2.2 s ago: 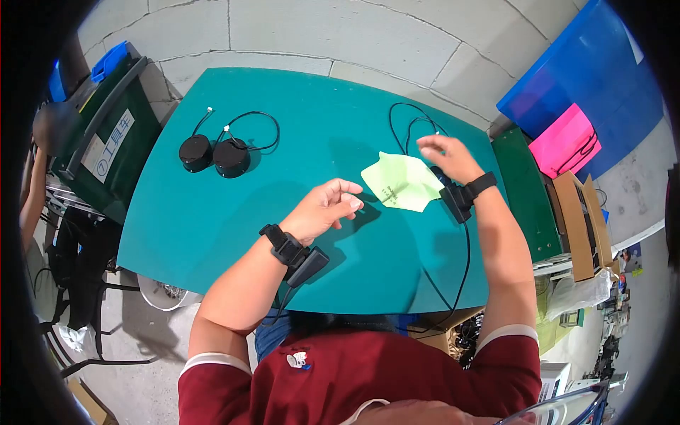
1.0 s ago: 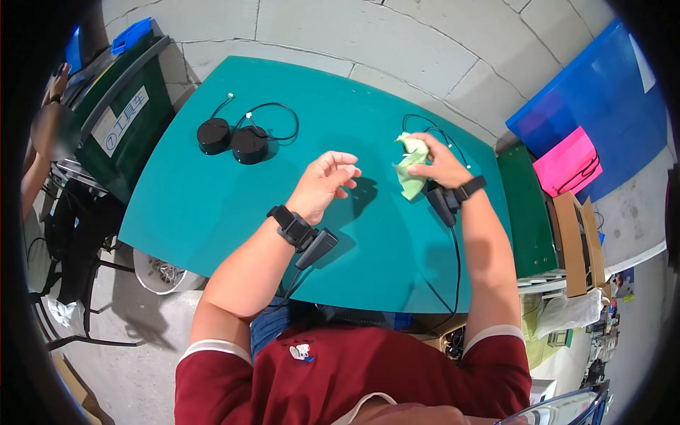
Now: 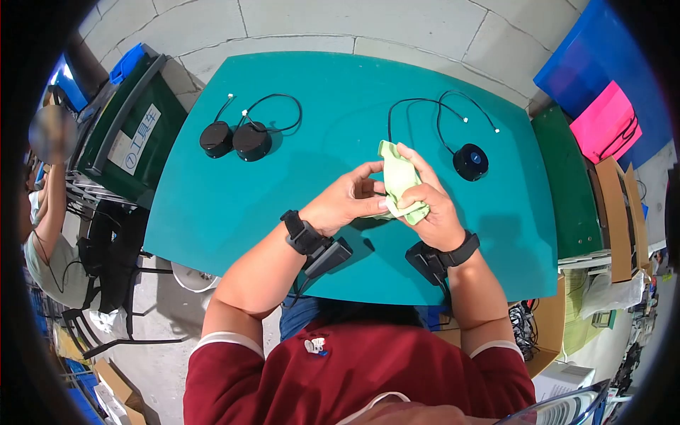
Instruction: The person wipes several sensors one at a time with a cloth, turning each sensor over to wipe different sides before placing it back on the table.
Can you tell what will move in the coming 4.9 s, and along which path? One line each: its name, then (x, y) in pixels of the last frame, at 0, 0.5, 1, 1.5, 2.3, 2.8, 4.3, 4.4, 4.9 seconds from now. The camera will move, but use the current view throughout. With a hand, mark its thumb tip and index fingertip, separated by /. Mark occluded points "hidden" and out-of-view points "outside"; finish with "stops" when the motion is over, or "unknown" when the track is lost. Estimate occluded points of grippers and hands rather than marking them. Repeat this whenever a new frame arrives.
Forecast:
light green cloth: (402, 184) (402, 184) (411, 191) (403, 192) (409, 194) (391, 173) (429, 168) (430, 169) (520, 177)
black round sensor with green and blue stickers: (393, 193) (393, 193) (400, 189) (393, 192) (393, 188) (372, 168) (299, 150) stops
left hand: (390, 202)/(392, 168) (395, 207)/(390, 165) (395, 209)/(397, 154) (397, 210)/(399, 172) (390, 219)/(392, 150) (356, 157)/(380, 152) (291, 139)/(274, 129) (288, 136)/(273, 127) (308, 128)/(311, 112)
right hand: (390, 211)/(402, 201) (397, 200)/(402, 166) (409, 191)/(412, 169) (398, 205)/(408, 180) (420, 178)/(407, 165) (397, 198)/(387, 172) (459, 161)/(445, 144) (461, 161)/(447, 144) (551, 184)/(531, 154)

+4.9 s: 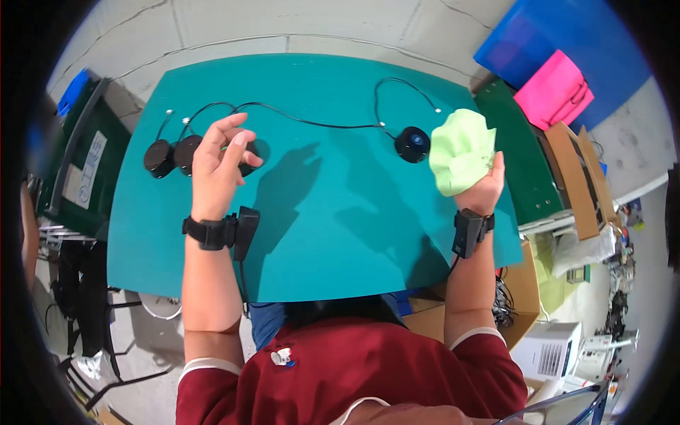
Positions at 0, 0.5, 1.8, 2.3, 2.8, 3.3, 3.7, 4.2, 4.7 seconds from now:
light green cloth: (462, 151) (446, 135) (418, 131) (390, 180) (369, 178) (357, 175) (378, 193) (364, 189) (379, 201)
black round sensor with blue sticker: (412, 145) (412, 145) hidden (382, 163) (366, 183) (358, 185) (364, 190) (361, 197) (370, 199)
left hand: (240, 134)/(242, 117) (270, 144)/(272, 130) (290, 150)/(293, 136) (370, 186)/(364, 152) (360, 189)/(357, 165) (354, 189)/(354, 163) (369, 215)/(358, 166) (355, 183)/(362, 173) (363, 225)/(363, 166)
right hand: (498, 154)/(473, 128) (470, 125)/(449, 117) (422, 110)/(410, 102) (415, 152)/(391, 142) (381, 176)/(368, 153) (376, 185)/(365, 147) (380, 177)/(370, 165) (361, 200)/(367, 185) (381, 166)/(365, 162)

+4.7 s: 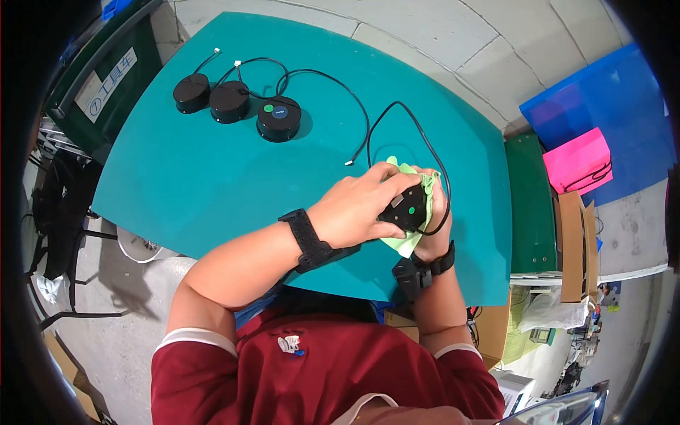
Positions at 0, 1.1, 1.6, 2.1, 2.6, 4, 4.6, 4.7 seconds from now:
left hand: (396, 231)/(415, 175) (407, 197)/(415, 191) (403, 193)/(407, 195) unknown
right hand: (430, 180)/(413, 171) (430, 198)/(417, 196) (433, 182)/(414, 187) unknown

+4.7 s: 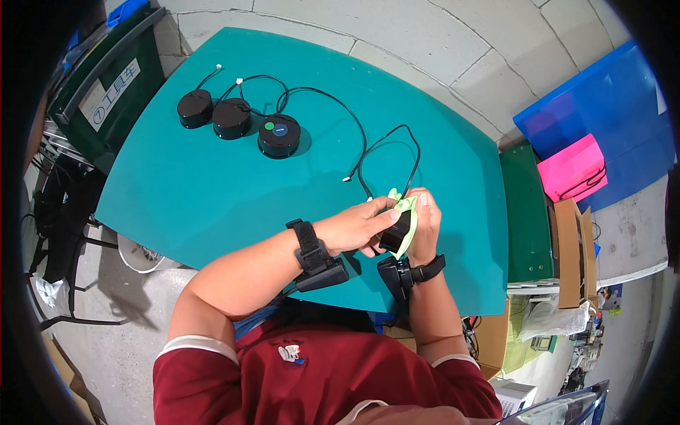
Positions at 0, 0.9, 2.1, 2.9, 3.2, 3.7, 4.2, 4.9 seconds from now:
light green cloth: (407, 220) (408, 220) (404, 203) (399, 210) (399, 210) (399, 213) (395, 209) (440, 179)
black round sensor with blue sticker: (395, 231) (397, 232) (393, 218) (387, 221) (386, 222) (382, 223) (382, 222) (439, 196)
left hand: (399, 211)/(398, 217) (399, 212)/(398, 211) (392, 195)/(392, 200) (395, 192)/(404, 196) (394, 193)/(402, 196) (383, 188)/(399, 214) (390, 194)/(400, 212) (395, 190)/(392, 175)
right hand: (422, 195)/(406, 202) (423, 195)/(406, 201) (394, 224)/(404, 193) (404, 219)/(404, 194) (399, 223)/(403, 196) (400, 235)/(398, 205) (405, 224)/(401, 207) (451, 189)/(454, 173)

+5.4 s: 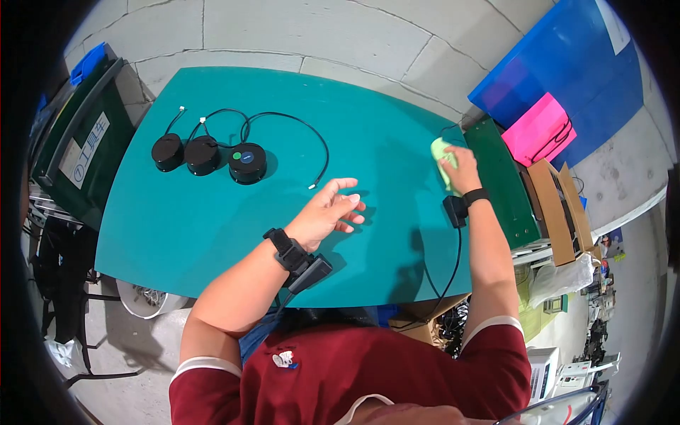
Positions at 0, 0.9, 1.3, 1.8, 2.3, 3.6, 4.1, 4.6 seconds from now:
light green cloth: (444, 160) (437, 171) (328, 120) (238, 167) (319, 127) (398, 178) (397, 176) (390, 189)
black round sensor with green and blue stickers: (248, 163) (248, 163) (248, 163) (287, 143) (338, 122) (370, 179) (370, 189) (369, 191)
black round sensor with blue sticker: (408, 184) (424, 182) stops
left hand: (356, 196)/(356, 186) (164, 112)/(182, 98) (161, 133)/(172, 126) (167, 133)/(184, 123) (242, 139)/(247, 132) (370, 211)/(388, 158) (387, 214)/(383, 164) (366, 204)/(406, 176)
right hand: (441, 162)/(447, 151) (448, 153)/(438, 152) (339, 88)/(329, 90) (241, 175)/(228, 153) (353, 115)/(336, 99) (407, 179)/(392, 162) (396, 188)/(393, 172) (409, 172)/(384, 161)

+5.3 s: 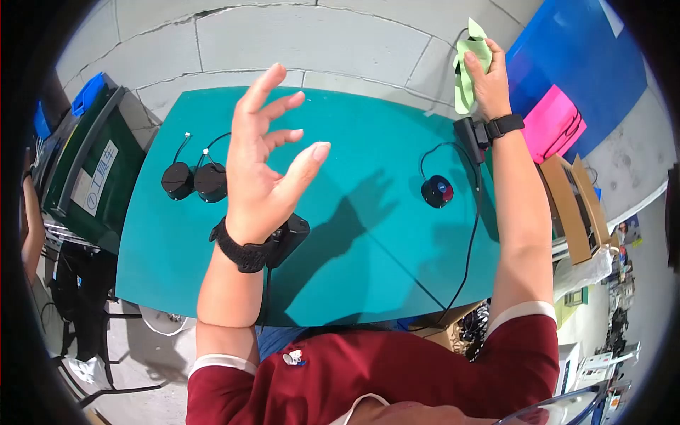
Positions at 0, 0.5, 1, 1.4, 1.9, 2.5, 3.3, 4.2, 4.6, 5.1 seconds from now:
light green cloth: (471, 66) (391, 181) (403, 193) (399, 180) (281, 119) (276, 179) (298, 139) (237, 222) (235, 205) (343, 206)
plain black round sensor: (211, 182) (211, 182) (211, 182) (211, 182) (209, 186) (213, 184) (234, 203) hidden hidden hidden
right hand: (465, 52)/(478, 39) (393, 200)/(388, 178) (413, 190)/(415, 174) (400, 172)/(399, 168) (297, 84)/(287, 85) (269, 158)/(268, 162) (312, 95)/(306, 100) (239, 230)/(221, 199) (237, 219)/(231, 185) (337, 230)/(341, 190)

